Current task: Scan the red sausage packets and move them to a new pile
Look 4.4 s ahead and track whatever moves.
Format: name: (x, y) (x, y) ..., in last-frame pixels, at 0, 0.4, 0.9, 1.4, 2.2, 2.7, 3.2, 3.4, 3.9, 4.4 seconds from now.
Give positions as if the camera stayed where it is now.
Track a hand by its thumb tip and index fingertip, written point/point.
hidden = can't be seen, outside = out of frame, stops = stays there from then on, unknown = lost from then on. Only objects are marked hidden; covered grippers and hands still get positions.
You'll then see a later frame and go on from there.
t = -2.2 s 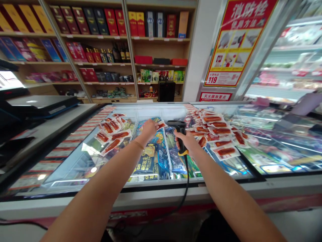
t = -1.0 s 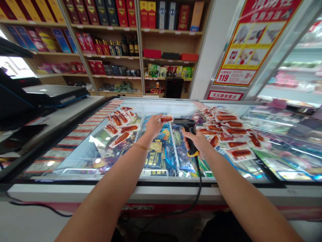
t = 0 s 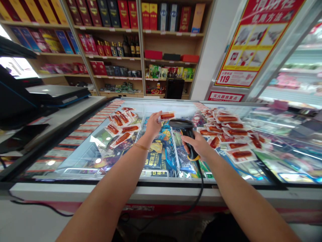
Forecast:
black and yellow barcode scanner: (187, 132) (196, 129) (300, 136) (289, 133) (189, 122) (188, 128) (186, 129) (183, 130) (178, 134) (178, 134)
red sausage packet: (167, 116) (172, 121) (228, 114) (232, 112) hidden hidden hidden hidden hidden hidden
red sausage packet: (130, 129) (130, 129) (130, 129) (130, 129) (131, 128) (143, 125) (163, 122) (163, 120) stops
left hand: (158, 123)/(163, 112) (165, 127)/(169, 116) (216, 120)/(223, 107) (229, 110)/(227, 110) (132, 130)/(132, 124) (142, 127)/(141, 121) (160, 127)/(161, 121) (158, 127)/(160, 118) stops
right hand: (181, 137)/(183, 137) (189, 131)/(190, 131) (281, 134)/(284, 136) (274, 131)/(280, 136) (181, 123)/(184, 124) (180, 128)/(184, 130) (179, 129)/(183, 130) (176, 132)/(180, 131) (171, 137)/(174, 138) (172, 137)/(175, 137)

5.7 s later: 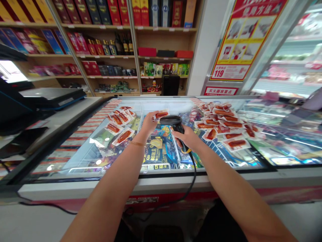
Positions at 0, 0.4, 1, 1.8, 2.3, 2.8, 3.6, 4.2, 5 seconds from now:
black and yellow barcode scanner: (177, 127) (177, 126) (179, 125) (292, 119) (263, 118) (194, 115) (183, 123) (179, 125) (178, 126)
red sausage packet: (161, 115) (159, 114) (161, 115) (230, 102) (223, 105) hidden hidden hidden hidden
red sausage packet: (124, 136) (124, 136) (124, 136) (124, 136) (124, 136) (141, 130) (162, 122) (163, 121) (159, 118)
left hand: (156, 122)/(159, 112) (154, 121)/(156, 112) (158, 123)/(159, 113) (224, 109)/(228, 99) (214, 112)/(218, 101) unknown
right hand: (171, 133)/(175, 133) (172, 133)/(174, 132) (174, 131)/(177, 131) (275, 119)/(278, 121) (250, 118)/(256, 120) (187, 118)/(190, 118) (175, 124)/(180, 124) (173, 127)/(176, 126) (172, 129)/(175, 128)

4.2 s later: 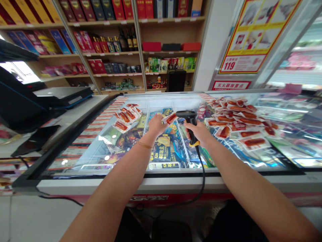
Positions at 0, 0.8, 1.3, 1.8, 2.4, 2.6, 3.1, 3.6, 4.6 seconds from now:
black and yellow barcode scanner: (190, 122) (189, 123) (186, 123) (184, 125) (185, 125) (186, 123) (233, 109) (232, 110) (180, 122)
red sausage packet: (171, 118) (167, 115) (163, 112) (164, 111) (164, 112) (165, 113) (190, 110) (206, 110) (206, 110)
left hand: (167, 124)/(164, 119) (160, 119)/(164, 114) (161, 117)/(162, 110) (160, 117)/(162, 109) (160, 119)/(162, 110) (162, 120)/(164, 111) (184, 118)/(188, 110) (195, 114)/(192, 106) unknown
right hand: (183, 124)/(186, 124) (182, 126)/(185, 125) (180, 128)/(183, 128) (179, 132)/(181, 130) (180, 131)/(183, 130) (181, 129)/(183, 128) (221, 113)/(226, 113) (221, 112)/(226, 113) (174, 125)/(178, 125)

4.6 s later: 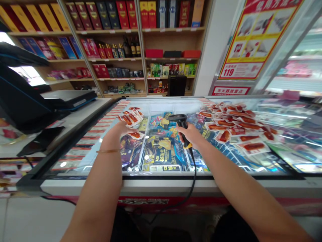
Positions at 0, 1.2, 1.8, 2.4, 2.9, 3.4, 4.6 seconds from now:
black and yellow barcode scanner: (182, 126) (175, 128) (174, 128) (177, 126) (212, 110) hidden (186, 125)
red sausage packet: hidden (158, 115) (157, 115) (156, 116) (197, 112) (202, 118) (202, 118)
red sausage packet: (126, 120) (126, 120) (126, 120) (126, 120) (126, 120) (126, 120) (133, 122)
right hand: (175, 128)/(180, 128) (169, 132)/(172, 132) (168, 133)/(171, 134) (171, 130)/(175, 130) (205, 110)/(209, 112) unknown

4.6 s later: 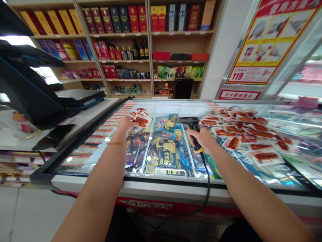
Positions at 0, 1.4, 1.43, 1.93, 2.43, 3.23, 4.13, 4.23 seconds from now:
black and yellow barcode scanner: (193, 128) (183, 130) (183, 130) (183, 130) (200, 125) (227, 122) (186, 131) (185, 131)
red sausage packet: (139, 123) (164, 116) (164, 116) (164, 116) (172, 117) (208, 123) stops
red sausage packet: (142, 120) (142, 120) (142, 120) (142, 120) (142, 120) (142, 120) (149, 123) (154, 124)
left hand: (138, 124)/(134, 121) (159, 123)/(161, 112) (159, 123)/(161, 113) (159, 122)/(160, 112) (169, 122)/(168, 112) (191, 120)/(183, 112) (146, 127)/(147, 121) (150, 127)/(150, 122)
right hand: (186, 131)/(191, 131) (178, 135)/(181, 135) (178, 135)/(181, 135) (178, 136)/(180, 136) (191, 126)/(195, 128) (216, 122)/(221, 124) (180, 132)/(183, 132) (179, 133)/(181, 133)

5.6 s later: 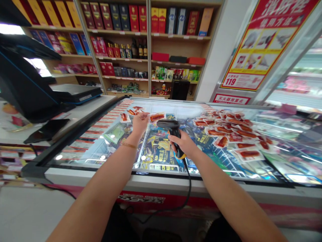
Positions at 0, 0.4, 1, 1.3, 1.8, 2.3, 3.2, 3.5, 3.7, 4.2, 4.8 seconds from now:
black and yellow barcode scanner: (173, 132) (210, 125) (247, 126) (219, 120) (178, 127) (182, 126) (180, 128) stops
red sausage packet: (157, 118) (180, 117) (202, 123) stops
red sausage packet: (141, 113) (141, 113) (141, 113) (141, 113) (141, 113) (153, 122) (154, 125) (153, 122) (153, 122) (154, 121) (157, 117)
left hand: (150, 117)/(149, 115) (173, 118)/(173, 115) (208, 113)/(205, 108) (180, 113)/(179, 110) (147, 119)/(146, 117) (151, 119)/(151, 117) (156, 128)/(156, 122) (156, 125)/(153, 120) (156, 125)/(153, 116) (151, 124)/(150, 117) (155, 121)/(154, 116)
right hand: (168, 136)/(170, 136) (203, 126)/(207, 127) (236, 125)/(240, 127) (210, 121)/(213, 122) (171, 128)/(175, 129) (175, 128)/(178, 128) (174, 130)/(177, 130) stops

